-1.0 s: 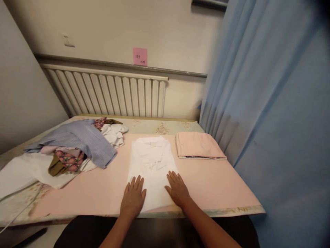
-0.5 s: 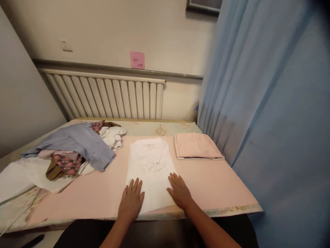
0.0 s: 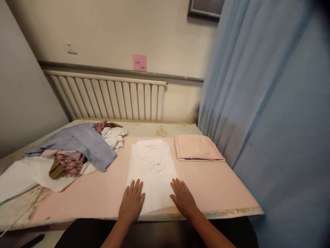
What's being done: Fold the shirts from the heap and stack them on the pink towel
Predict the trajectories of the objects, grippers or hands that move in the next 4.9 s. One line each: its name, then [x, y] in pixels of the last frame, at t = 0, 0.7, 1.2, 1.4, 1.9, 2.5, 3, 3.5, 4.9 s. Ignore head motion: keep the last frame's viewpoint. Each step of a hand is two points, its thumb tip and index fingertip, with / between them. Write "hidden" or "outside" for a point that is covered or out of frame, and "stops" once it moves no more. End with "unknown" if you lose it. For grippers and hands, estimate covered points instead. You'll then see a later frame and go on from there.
white collared shirt: [152, 176] [152, 176] [153, 175] [153, 176] [153, 177] [155, 193] [155, 171] [155, 174] [155, 177]
left hand: [143, 194]/[142, 183] [140, 215]/[142, 196] [130, 212]/[136, 200] [125, 211]/[132, 199] [123, 198]/[135, 188] [125, 215]/[131, 206] [131, 167]/[132, 173] unknown
right hand: [174, 195]/[171, 183] [182, 203]/[174, 195] [182, 193]/[176, 188] [182, 191]/[175, 187] [178, 191]/[172, 184] [185, 201]/[181, 199] [176, 160]/[177, 165] [175, 164]/[174, 166] [178, 177]/[177, 172]

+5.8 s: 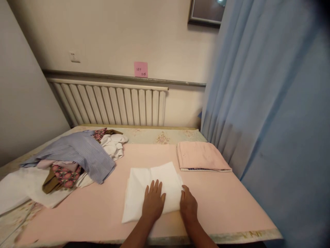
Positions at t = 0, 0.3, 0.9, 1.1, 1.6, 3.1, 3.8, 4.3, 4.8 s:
left hand: [163, 194]/[162, 183] [162, 194]/[162, 183] [160, 194]/[162, 183] [158, 194]/[158, 183] [146, 195]/[146, 184] [143, 194]/[142, 184] stops
right hand: [185, 191]/[183, 186] [178, 188]/[175, 180] [166, 190]/[162, 183] stops

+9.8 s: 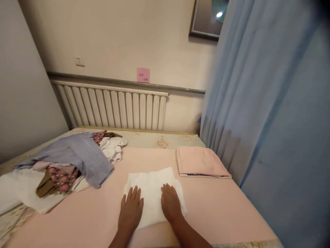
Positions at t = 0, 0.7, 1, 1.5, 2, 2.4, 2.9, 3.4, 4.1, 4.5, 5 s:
left hand: [141, 199]/[140, 190] [158, 193]/[158, 184] [154, 189]/[154, 180] [146, 185]/[145, 176] [139, 185]/[137, 176] [136, 193]/[136, 182] [136, 190]/[136, 180] [132, 181]/[132, 174] [130, 175]/[132, 171] stops
right hand: [164, 194]/[161, 188] [164, 194]/[161, 188] [163, 194]/[160, 187] [164, 195]/[161, 188] [164, 195]/[161, 188] [164, 194]/[161, 187] [162, 190]/[160, 182] [171, 166]/[168, 165] [169, 169]/[170, 170] [171, 170]/[171, 171] [146, 182]/[144, 174]

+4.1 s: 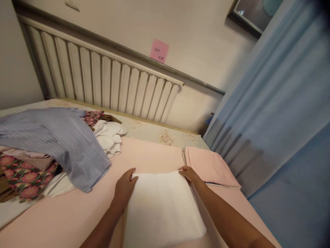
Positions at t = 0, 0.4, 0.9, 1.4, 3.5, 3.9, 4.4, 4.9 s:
right hand: [180, 173]/[180, 173] [181, 173]/[181, 174] [156, 188]/[153, 176] [160, 189]/[159, 175] [193, 215]/[190, 201] stops

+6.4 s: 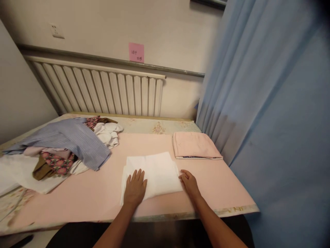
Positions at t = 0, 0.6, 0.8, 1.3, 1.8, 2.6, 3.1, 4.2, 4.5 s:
right hand: [183, 175]/[181, 171] [182, 185]/[179, 179] [182, 186]/[179, 179] [183, 184]/[179, 178] [183, 184]/[180, 178] [182, 184]/[180, 179] [182, 184]/[179, 179] [182, 184]/[179, 180] [181, 173]/[178, 170]

